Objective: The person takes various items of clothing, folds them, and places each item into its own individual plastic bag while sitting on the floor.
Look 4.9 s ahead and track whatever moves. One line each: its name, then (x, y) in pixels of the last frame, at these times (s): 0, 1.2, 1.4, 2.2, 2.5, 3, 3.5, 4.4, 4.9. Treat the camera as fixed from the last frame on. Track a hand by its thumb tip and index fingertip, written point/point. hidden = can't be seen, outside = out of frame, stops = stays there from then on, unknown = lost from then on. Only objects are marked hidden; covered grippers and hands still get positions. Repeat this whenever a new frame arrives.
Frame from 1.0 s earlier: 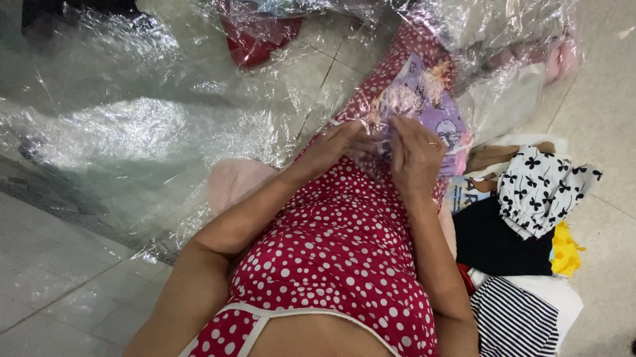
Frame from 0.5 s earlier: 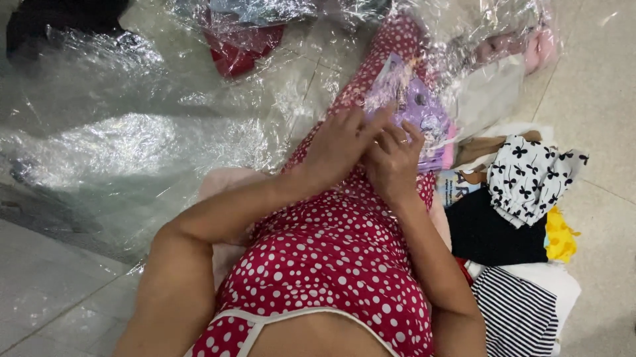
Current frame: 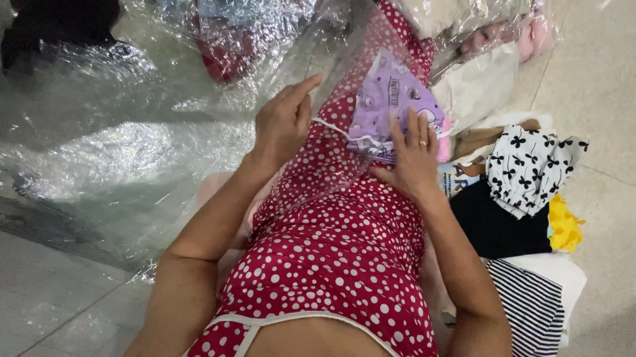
purple cartoon-print garment with pink trim: (396, 109) (463, 154) (427, 166) (378, 84) (389, 70) (378, 47) (378, 47) (386, 63) (378, 66)
clear plastic bag: (336, 104) (370, 92) (367, 100) (389, 89) (390, 87) (377, 78) (377, 92) (369, 141) (364, 138)
left hand: (306, 101)/(321, 79) (411, 113)/(419, 101) (421, 125)/(434, 112) (424, 163)/(441, 159) (404, 161)/(406, 162) (374, 166)/(377, 143) (327, 104)/(322, 121) (287, 127)/(280, 136) (300, 143)/(314, 129)
right hand: (372, 174)/(390, 113) (454, 172)/(457, 160) (405, 176)/(416, 159) (399, 112)/(392, 102) (422, 65)/(409, 56) (408, 139)/(417, 128) (433, 102)/(432, 111) (475, 177)/(471, 186) (426, 166)/(431, 141)

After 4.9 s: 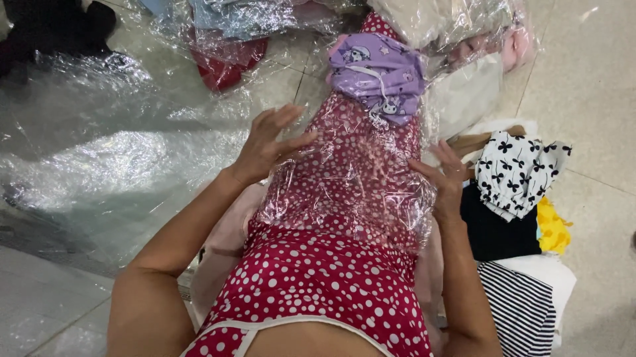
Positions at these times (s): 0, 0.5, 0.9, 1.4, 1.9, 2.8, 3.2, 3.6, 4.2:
purple cartoon-print garment with pink trim: (376, 75) (381, 115) (381, 117) (380, 117) (391, 111) (369, 155) (377, 149) (374, 150) (419, 126)
clear plastic bag: (363, 144) (377, 130) (383, 127) (376, 129) (383, 125) (364, 166) (371, 160) (366, 162) (411, 131)
left hand: (301, 149)/(315, 136) (314, 112)/(314, 130) (318, 101)/(317, 128) (334, 84)/(313, 73) (331, 61)/(338, 76) (278, 116)/(281, 114) (305, 118)/(311, 130) (322, 140)/(315, 143) (364, 111)/(360, 121)
right hand: (423, 170)/(427, 146) (444, 168)/(436, 177) (448, 143)/(466, 137) (431, 116)/(457, 116) (455, 104)/(458, 116) (459, 174)/(465, 168) (447, 158)/(446, 163) (422, 166)/(420, 165) (478, 156)/(484, 154)

